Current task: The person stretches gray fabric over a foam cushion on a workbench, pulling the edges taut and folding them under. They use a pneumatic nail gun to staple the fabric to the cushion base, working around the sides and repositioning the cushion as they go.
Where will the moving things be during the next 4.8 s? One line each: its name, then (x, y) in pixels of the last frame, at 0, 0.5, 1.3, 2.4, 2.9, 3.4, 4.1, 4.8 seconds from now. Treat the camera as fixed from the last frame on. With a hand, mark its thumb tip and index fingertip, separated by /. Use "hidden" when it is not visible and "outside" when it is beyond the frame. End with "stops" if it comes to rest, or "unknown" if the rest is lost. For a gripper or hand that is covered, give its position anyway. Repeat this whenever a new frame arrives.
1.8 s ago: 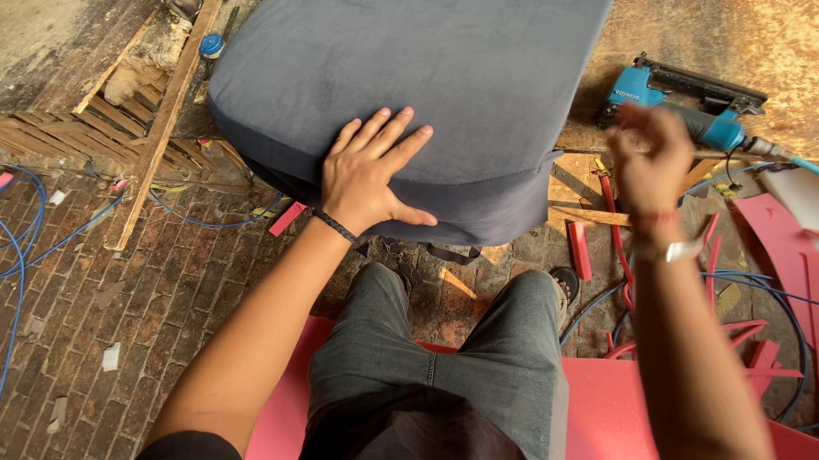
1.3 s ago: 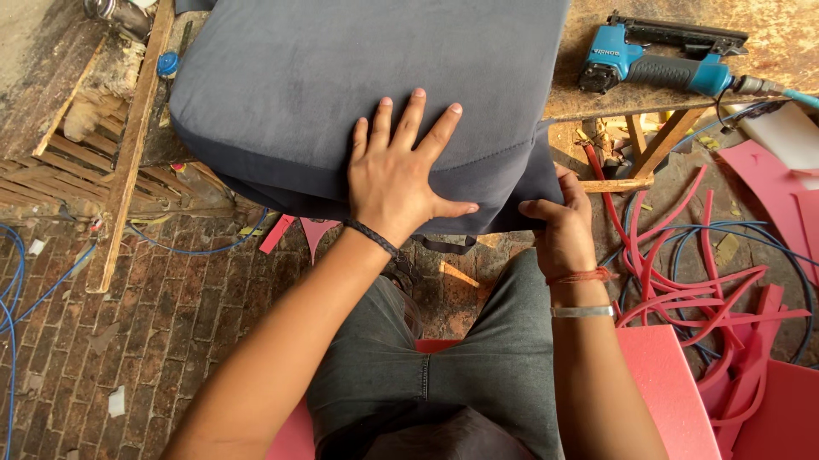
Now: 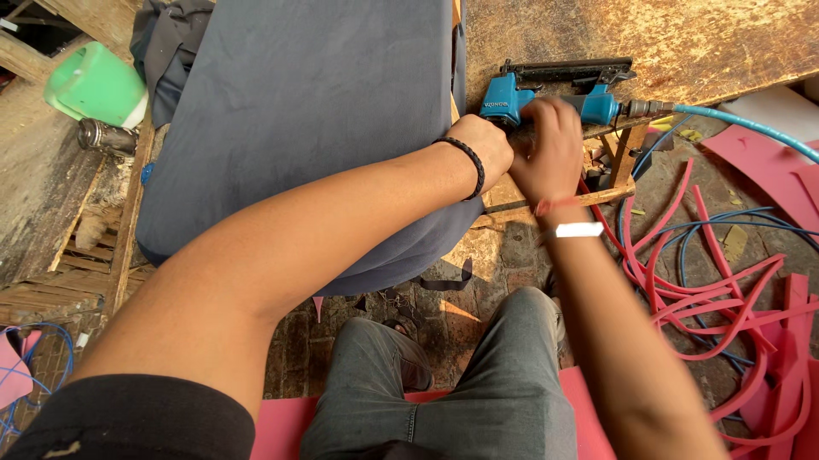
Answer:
blue pneumatic staple gun: (553, 98) (599, 104) (495, 259) (486, 319) (461, 318) (440, 292) (417, 292) (365, 293)
left hand: (475, 174)/(483, 169) (462, 189)/(470, 175) (456, 179)/(465, 163) (417, 273)/(400, 244) (398, 261)/(402, 259) (399, 260)/(406, 250) (374, 274)/(380, 241) (355, 280)/(355, 242)
right hand: (521, 140)/(526, 110) (556, 136)/(600, 98) (486, 248)/(473, 243) (470, 327)/(476, 295) (443, 331)/(454, 307) (424, 307)/(433, 299) (397, 313)/(408, 301) (365, 309)/(375, 297)

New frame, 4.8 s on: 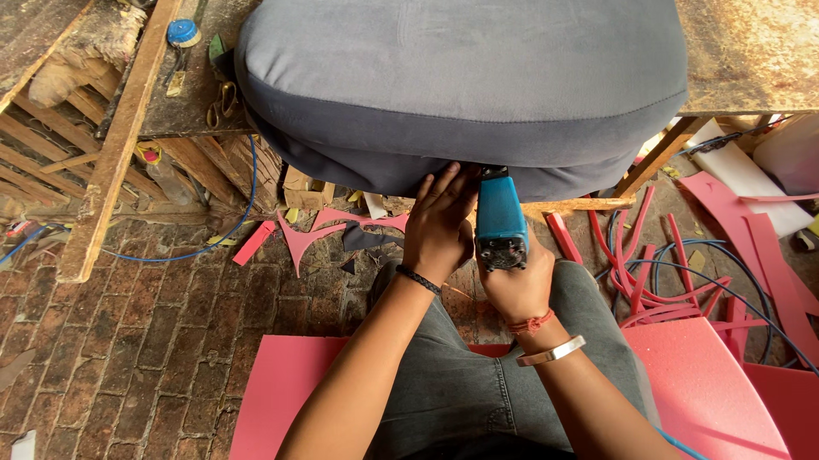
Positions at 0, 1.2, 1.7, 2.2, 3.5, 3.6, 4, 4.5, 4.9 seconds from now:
blue pneumatic staple gun: (499, 224) (655, 249) (679, 212) (657, 211) (683, 222) (697, 219) (684, 207) (694, 201) (729, 83)
left hand: (455, 217)/(479, 173) (562, 232)/(597, 198) (568, 227)/(587, 175) (548, 242)/(565, 186) (546, 234)/(579, 177) (564, 221)/(602, 169) (578, 218)/(587, 168) (562, 224)/(571, 200) (602, 148)/(622, 130)
right hand: (482, 244)/(496, 233) (609, 271)/(624, 252) (635, 231)/(631, 208) (616, 232)/(606, 209) (624, 237)/(630, 208) (641, 233)/(642, 203) (637, 226)/(624, 202) (647, 210)/(636, 192) (669, 113)/(687, 60)

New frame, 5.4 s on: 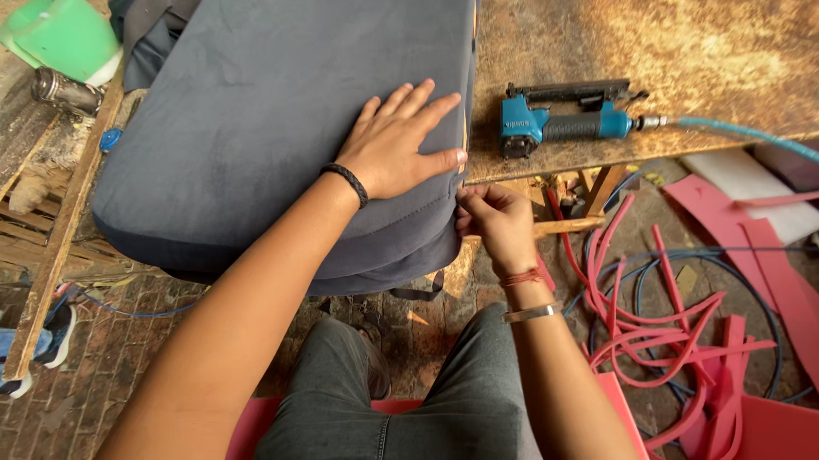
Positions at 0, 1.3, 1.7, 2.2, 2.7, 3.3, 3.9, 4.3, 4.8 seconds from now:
blue pneumatic staple gun: (566, 118) (566, 118) (566, 118) (566, 118) (566, 118) (563, 124) (575, 243) (494, 273) (496, 273)
left hand: (460, 160)/(453, 95) (451, 159)/(457, 140) (453, 154)/(458, 139) (455, 152)/(459, 137) (458, 153)/(462, 137) (462, 208)/(466, 179) (445, 180)/(482, 154) (446, 179)/(485, 153) (450, 170)/(492, 146)
right hand: (469, 192)/(464, 197) (472, 203)/(457, 197) (459, 205)/(452, 194) (479, 200)/(469, 196) (467, 203)/(471, 197) (537, 140)/(566, 91) (549, 242)/(548, 248) (491, 264)/(467, 252) (497, 261)/(473, 252)

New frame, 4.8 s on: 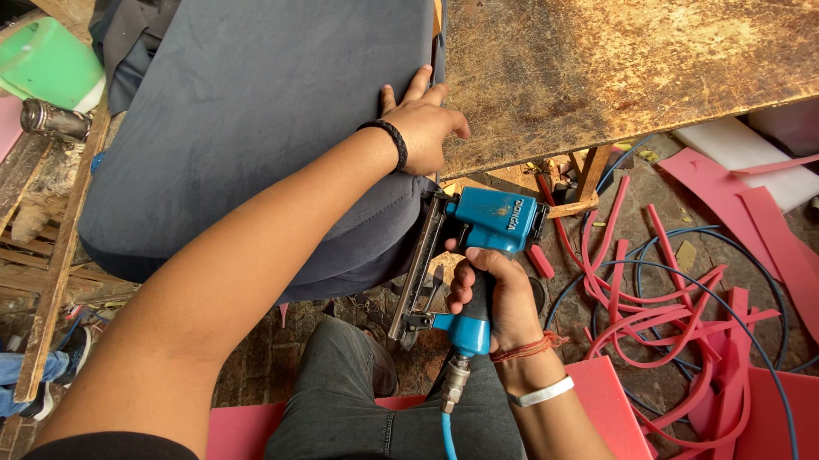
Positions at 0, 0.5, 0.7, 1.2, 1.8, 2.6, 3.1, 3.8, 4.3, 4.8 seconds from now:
gray fabric-covered cushion: (269, 115) (269, 115) (269, 115) (269, 115) (347, 119) (470, 134) (460, 143) (441, 147) (451, 113) (437, 103)
blue pneumatic staple gun: (471, 262) (475, 265) (461, 267) (301, 289) (371, 303) (369, 156) (352, 177) stops
left hand: (426, 163)/(467, 136) (375, 136)/(387, 119) (378, 163)/(383, 127) (245, 231)/(217, 196) (238, 253)/(273, 230) (422, 301)/(436, 289) (432, 296)/(434, 316) (422, 337)/(420, 327) (468, 254)/(472, 260) (495, 220)/(497, 209)
right hand: (476, 251)/(454, 243) (484, 250)/(458, 239) (484, 255)/(458, 240) (370, 272)/(369, 240) (439, 266)/(443, 264) (426, 141)/(420, 89) (473, 324)/(467, 314) (454, 314)/(479, 328) (493, 243)/(515, 255) (528, 235)/(552, 233)

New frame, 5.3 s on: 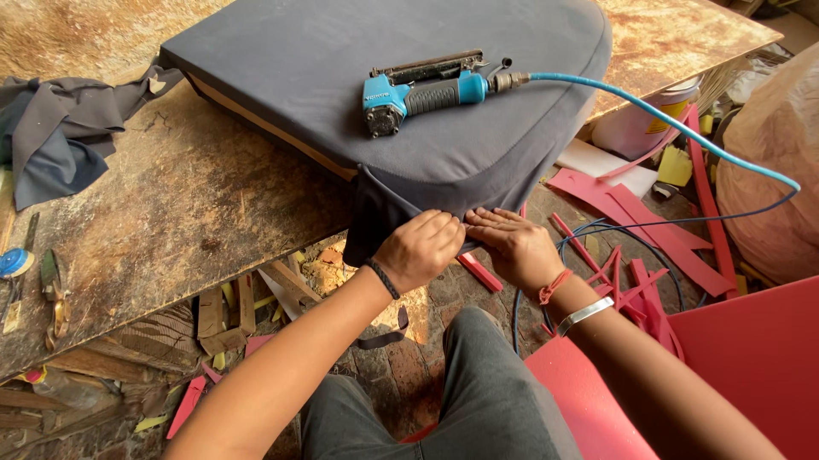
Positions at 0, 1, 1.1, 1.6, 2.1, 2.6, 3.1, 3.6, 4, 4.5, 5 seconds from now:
gray fabric-covered cushion: (409, 89) (410, 120) (410, 120) (410, 120) (410, 120) (410, 120) (410, 120) (410, 120) (413, 95) (377, 123) (387, 145)
blue pneumatic staple gun: (426, 91) (460, 161) (483, 210) (475, 259) (489, 255) (492, 257) (446, 267) (458, 267) (534, 258) (463, 121) (398, 103)
left hand: (455, 239)/(458, 228) (441, 237)/(456, 224) (440, 233)/(454, 224) (429, 239)/(441, 236) (427, 235)/(443, 236) (423, 234)/(441, 231) (425, 232)/(425, 230) (423, 232)/(429, 228) (449, 245)/(459, 237) (358, 279)/(364, 265) (341, 252)/(336, 245)
right hand: (485, 242)/(471, 221) (465, 201)/(475, 141) (500, 253)/(512, 192) (468, 286)/(476, 287) (474, 280)/(481, 282) (475, 285)/(480, 282) (452, 294)/(461, 258) (459, 291)/(468, 261) (508, 283)/(514, 276) (450, 173)/(450, 92) (411, 130)/(396, 103)

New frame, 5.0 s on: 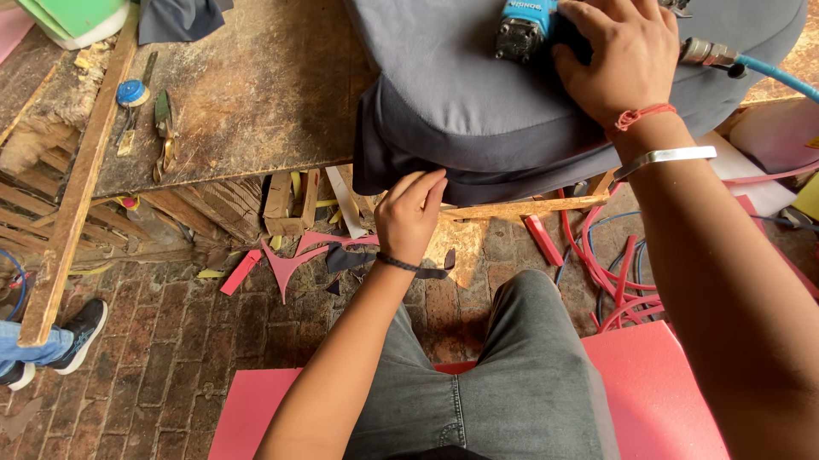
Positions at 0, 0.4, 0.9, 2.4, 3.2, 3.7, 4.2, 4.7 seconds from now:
gray fabric-covered cushion: (537, 77) (537, 77) (537, 77) (537, 77) (537, 77) (537, 77) (539, 44) (537, 42)
left hand: (441, 181)/(438, 171) (446, 174)/(443, 172) (445, 193)/(440, 176) (460, 163)/(460, 175) (446, 170)/(442, 178) (512, 198)/(523, 176) (507, 194)/(509, 197) (529, 208)/(584, 172)
right hand: (571, 60)/(568, 19) (569, 58)/(567, 14) (555, 114)/(567, 83) (461, 189)/(459, 215) (499, 194)/(498, 203) (541, 192)/(541, 214) (550, 205)/(539, 182) (551, 193)/(552, 184)

